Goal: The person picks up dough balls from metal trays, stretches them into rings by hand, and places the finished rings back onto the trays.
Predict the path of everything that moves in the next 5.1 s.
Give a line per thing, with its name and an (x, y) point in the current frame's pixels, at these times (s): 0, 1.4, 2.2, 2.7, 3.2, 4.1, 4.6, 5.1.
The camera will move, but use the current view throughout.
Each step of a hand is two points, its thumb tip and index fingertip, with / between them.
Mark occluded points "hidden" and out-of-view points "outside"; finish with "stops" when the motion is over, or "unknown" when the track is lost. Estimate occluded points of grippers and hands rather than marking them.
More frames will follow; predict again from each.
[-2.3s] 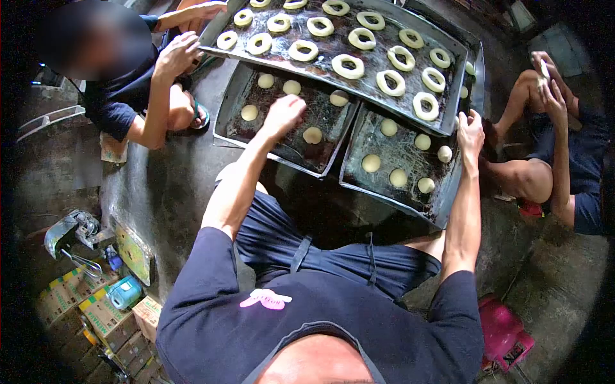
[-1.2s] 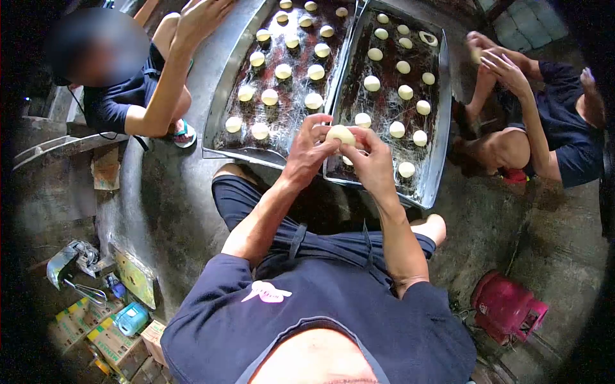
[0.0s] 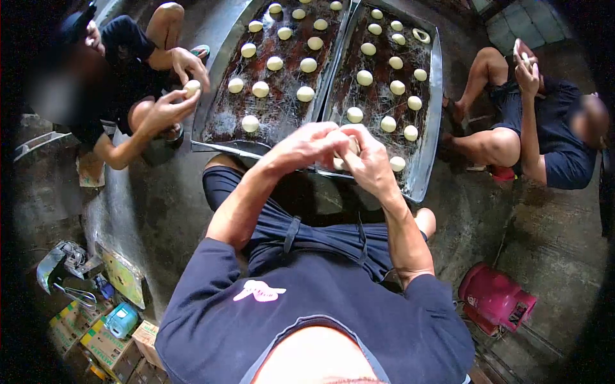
dough piece: (352, 146) (290, 145) (280, 131) stops
dough piece: (250, 123) (250, 123) (271, 123) (289, 123) (329, 134) (314, 135) (246, 126) (251, 124)
left hand: (347, 139)/(343, 147) (270, 143)/(273, 144) (249, 116)/(244, 115) (283, 127)/(281, 110) (319, 131)/(321, 106) (298, 127)/(306, 130) (234, 109)/(243, 111) (215, 136)/(221, 131)
right hand: (341, 143)/(341, 135) (307, 132)/(308, 134) (280, 137)/(282, 136) (292, 131)/(302, 110) (334, 148)/(337, 138) (342, 124)/(338, 127) (251, 106)/(252, 115) (302, 91)/(307, 86)

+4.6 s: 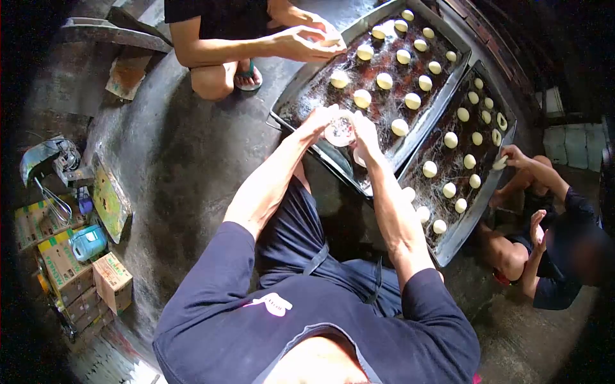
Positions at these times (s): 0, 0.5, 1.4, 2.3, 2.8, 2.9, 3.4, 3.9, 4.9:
dough piece: (400, 127) (397, 126) (425, 175) (458, 208) (404, 121) (390, 117) (389, 122) stops
dough piece: (362, 98) (362, 98) (362, 98) (362, 98) (362, 98) (362, 98) (362, 98) (379, 137) (432, 186)
left hand: (339, 107)/(343, 114) (321, 131)/(325, 127) (432, 174)/(435, 149) (466, 202)/(463, 204) (374, 101)/(379, 95) (358, 102)/(362, 99) (346, 104)/(352, 102) (391, 128)/(394, 119) (430, 202)/(426, 198)
right hand: (354, 114)/(349, 122) (400, 124)/(405, 122) (422, 184)/(425, 174) (469, 223)/(466, 222) (414, 107)/(406, 116) (406, 102)/(397, 111) (376, 93)/(381, 91) (390, 134)/(395, 121) (451, 173)/(447, 171)

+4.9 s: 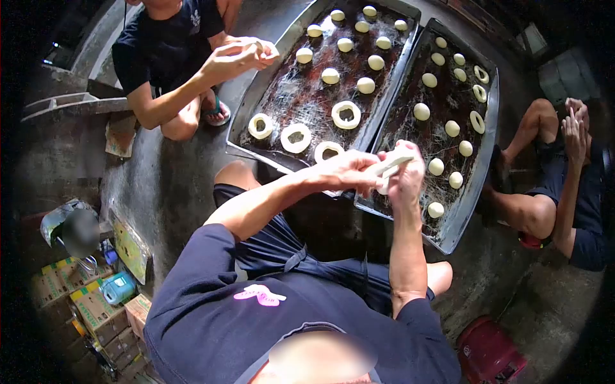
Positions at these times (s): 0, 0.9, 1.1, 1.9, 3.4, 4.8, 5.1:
dough piece: (392, 168) (308, 98) (314, 103) stops
dough piece: (331, 76) (331, 76) (331, 76) (338, 134) (339, 71) stops
dough piece: (366, 85) (366, 85) (366, 85) (366, 85) (366, 85) (385, 141) (366, 135)
left hand: (380, 186)/(378, 183) (267, 119)/(276, 115) (253, 123)/(262, 119) (327, 135)/(331, 116) (264, 113)/(271, 107) (389, 145)/(391, 143) (347, 110)/(354, 116)
right hand: (405, 146)/(400, 146) (313, 75)/(313, 90) (318, 77)/(326, 88) (331, 135)/(340, 117) (337, 46)/(335, 60) (395, 156)/(392, 153) (386, 137)/(384, 146)

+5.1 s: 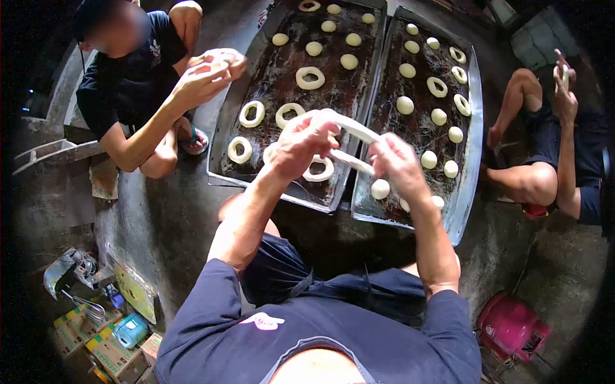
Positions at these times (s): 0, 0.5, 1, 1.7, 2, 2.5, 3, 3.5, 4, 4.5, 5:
dough piece: (352, 144) (334, 78) (341, 83) stops
dough piece: (381, 189) (381, 189) (381, 189) (404, 153) (417, 160) (430, 188) (404, 190) (381, 193) stops
dough piece: (406, 204) (406, 204) (406, 204) (406, 204) (406, 204) (406, 204) (406, 204) (406, 204) (417, 198) (430, 192) (446, 184)
left hand: (328, 122)/(337, 127) (283, 139)/(290, 131) (303, 138)/(310, 136) (413, 154)/(414, 137) (414, 175)/(417, 147) (439, 175)/(444, 177) (400, 178)/(397, 179) (415, 176)/(412, 161) (428, 191)/(433, 187) (404, 198)/(411, 182) (448, 184)/(447, 174)
right hand: (375, 144)/(373, 153) (332, 55)/(336, 69) (385, 123)/(385, 120) (410, 163)/(414, 136) (420, 169)/(426, 142) (451, 192)/(446, 186) (419, 182)/(416, 187) (427, 189)/(425, 173) (434, 198)/(435, 188) (451, 222)/(454, 212) (461, 219)/(465, 209)

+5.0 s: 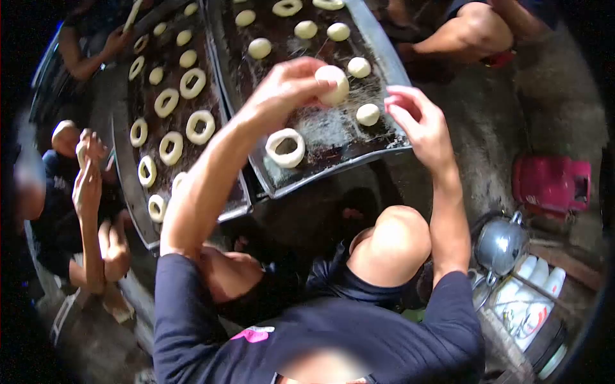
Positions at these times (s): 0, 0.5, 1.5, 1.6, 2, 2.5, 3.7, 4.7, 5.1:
dough piece: (331, 84) (307, 85) (357, 93) (332, 86) (355, 103) (333, 132) stops
dough piece: (368, 114) (368, 114) (368, 114) (368, 114) (368, 114) hidden (343, 116) (407, 122) (387, 113)
left hand: (331, 81)/(331, 73) (304, 86)/(303, 75) (347, 99)/(349, 98) (334, 71)/(342, 76) (322, 98)/(322, 106) (313, 118)/(310, 117) (339, 131)/(319, 73) (375, 118)/(371, 130) (376, 95)/(371, 102)
right hand: (393, 111)/(391, 96) (314, 83)/(306, 72) (365, 68)/(362, 47) (352, 82)/(345, 71) (383, 90)/(376, 92) (342, 107)/(348, 111) (353, 116)/(356, 100) (414, 112)/(406, 115) (402, 98)/(401, 106)

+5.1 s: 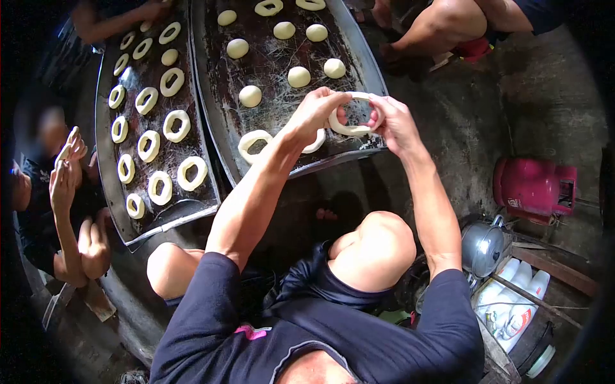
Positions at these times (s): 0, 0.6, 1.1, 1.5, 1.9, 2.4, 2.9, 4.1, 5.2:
dough piece: (356, 113) (348, 121) (341, 124) stops
dough piece: (334, 68) (334, 68) (306, 94) (328, 111) (312, 105) (349, 72) (333, 68) stops
dough piece: (299, 77) (299, 77) (299, 77) (299, 77) (295, 80) (291, 85) (286, 90) (291, 92) (289, 75)
left hand: (346, 95)/(342, 102) (278, 82)/(280, 76) (294, 95)/(295, 88) (333, 124)/(324, 93) (308, 85)/(318, 88) (315, 74)/(311, 63) (291, 89)/(274, 77) (286, 101)/(280, 61) (277, 55)/(280, 67)
right hand: (373, 99)/(373, 107) (363, 101)/(365, 103) (309, 96)/(316, 80) (328, 97)/(331, 74) (344, 99)/(338, 101) (353, 61)/(359, 72) (345, 40)/(342, 54) (309, 94)/(304, 78) (304, 54)/(302, 66)

